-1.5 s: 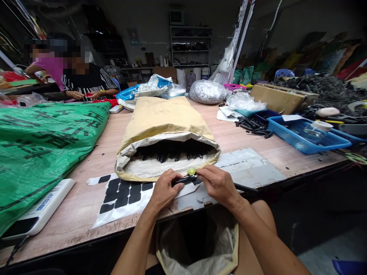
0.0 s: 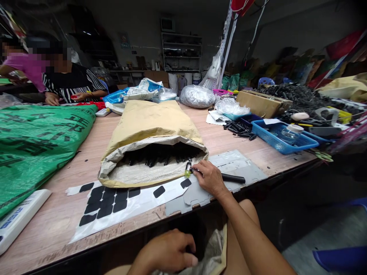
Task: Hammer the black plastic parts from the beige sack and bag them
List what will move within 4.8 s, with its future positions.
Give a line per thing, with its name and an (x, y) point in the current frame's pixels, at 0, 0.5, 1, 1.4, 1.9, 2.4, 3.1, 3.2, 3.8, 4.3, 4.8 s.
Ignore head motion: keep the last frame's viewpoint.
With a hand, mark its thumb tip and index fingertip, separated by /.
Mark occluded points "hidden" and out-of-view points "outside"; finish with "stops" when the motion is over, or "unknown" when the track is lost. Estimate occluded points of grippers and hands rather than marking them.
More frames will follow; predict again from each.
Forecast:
small mallet with yellow tip and black handle: (196, 170) (195, 170) (196, 170) (195, 168) (178, 182) (186, 179) (196, 169) stops
black plastic part: hidden hidden (177, 182) (174, 185) (170, 186) (173, 186) (173, 183) (175, 181) hidden hidden hidden
left hand: (193, 260)/(195, 253) (155, 161)/(152, 162) (175, 185)/(175, 183) (173, 189)/(172, 186) (170, 190)/(167, 190) (170, 190)/(171, 186) (172, 184)/(172, 185) (171, 183)/(172, 187) (187, 241)/(187, 232) (174, 163)/(170, 165) (169, 172)/(165, 171)
right hand: (196, 171)/(192, 168) (196, 171)/(192, 169) (196, 171)/(192, 169) (194, 169)/(189, 165) (180, 182)/(173, 179) (187, 180)/(180, 176) (197, 170)/(193, 167) stops

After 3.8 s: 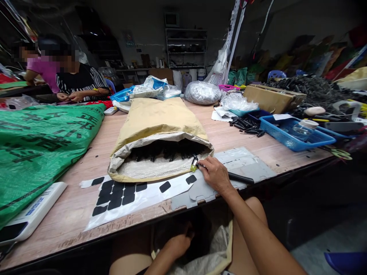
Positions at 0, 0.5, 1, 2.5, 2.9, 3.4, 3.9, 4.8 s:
beige woven sack of parts: (160, 137) (160, 137) (160, 137) (160, 137) (160, 137) (160, 137) (160, 137) (171, 131)
black plastic part: hidden hidden (170, 164) (175, 183) (174, 180) (204, 231) hidden hidden
left hand: (192, 235)/(192, 227) (179, 160)/(175, 162) (174, 168)/(170, 167) (177, 184)/(177, 183) (172, 178)/(169, 191) (197, 228)/(199, 233) (199, 260)/(201, 249) (144, 114)/(145, 111)
right hand: (201, 167)/(198, 164) (201, 167)/(198, 164) (203, 167)/(198, 164) (199, 171)/(193, 166) (204, 165)/(198, 162) (204, 166)/(199, 164) (209, 167)/(205, 165) (207, 166)/(204, 165)

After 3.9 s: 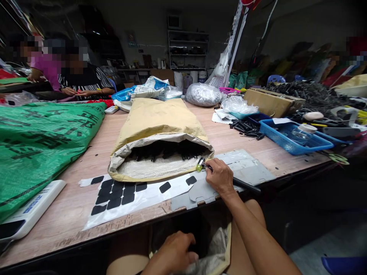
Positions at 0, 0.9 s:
beige woven sack of parts: (161, 137) (172, 131)
left hand: (198, 262)/(200, 250) (147, 113)/(148, 111)

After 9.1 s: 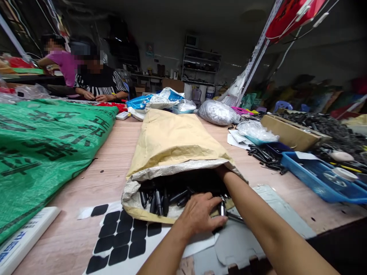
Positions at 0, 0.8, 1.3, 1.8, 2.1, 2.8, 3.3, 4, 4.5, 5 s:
small mallet with yellow tip and black handle: (234, 217) (239, 219) (244, 226) (269, 274) outside (244, 260) (235, 255) (244, 237) stops
black plastic part: hidden hidden hidden hidden (211, 230) (204, 235) (203, 235) (205, 234) (211, 238) hidden
left hand: (226, 221)/(222, 203) (224, 220)/(223, 202) (183, 225)/(184, 218) (195, 206)/(189, 208) (208, 234)/(204, 231) (204, 240)/(204, 233) (203, 241)/(204, 234) (205, 239)/(205, 234) (207, 235)/(205, 247) outside

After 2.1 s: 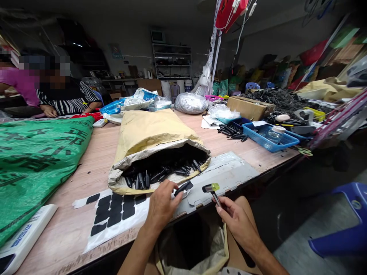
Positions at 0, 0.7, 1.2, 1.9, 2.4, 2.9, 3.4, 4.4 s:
small mallet with yellow tip and black handle: (217, 201) (198, 195) (192, 194) (206, 187) stops
left hand: (179, 191)/(177, 191) (178, 197)/(178, 193) (178, 198)/(178, 194) (178, 195)/(179, 193) (176, 190)/(177, 199) (195, 248)/(197, 245) (187, 188)/(189, 181) (179, 196)/(179, 192)
right hand: (216, 204)/(211, 200) (202, 201)/(194, 186) (199, 201)/(187, 187) (215, 189)/(205, 182) stops

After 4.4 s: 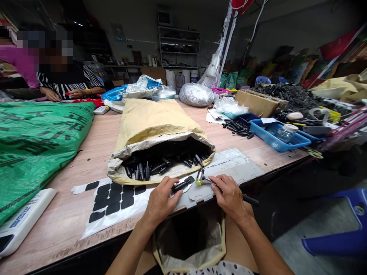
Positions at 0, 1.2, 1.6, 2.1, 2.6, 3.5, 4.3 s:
small mallet with yellow tip and black handle: (209, 181) (191, 190) (206, 181) (207, 180) (207, 181) (207, 181) (200, 186)
left hand: (179, 190)/(180, 185) (178, 191)/(181, 187) (178, 191)/(180, 185) (182, 195)/(185, 193) (193, 241)/(198, 236) (180, 186)/(183, 182) (181, 188)/(182, 184)
right hand: (214, 185)/(209, 177) (199, 194)/(188, 184) (213, 183)/(206, 177) (212, 183)/(206, 177) (212, 183)/(206, 177) (212, 184)/(206, 177) (204, 189)/(196, 178)

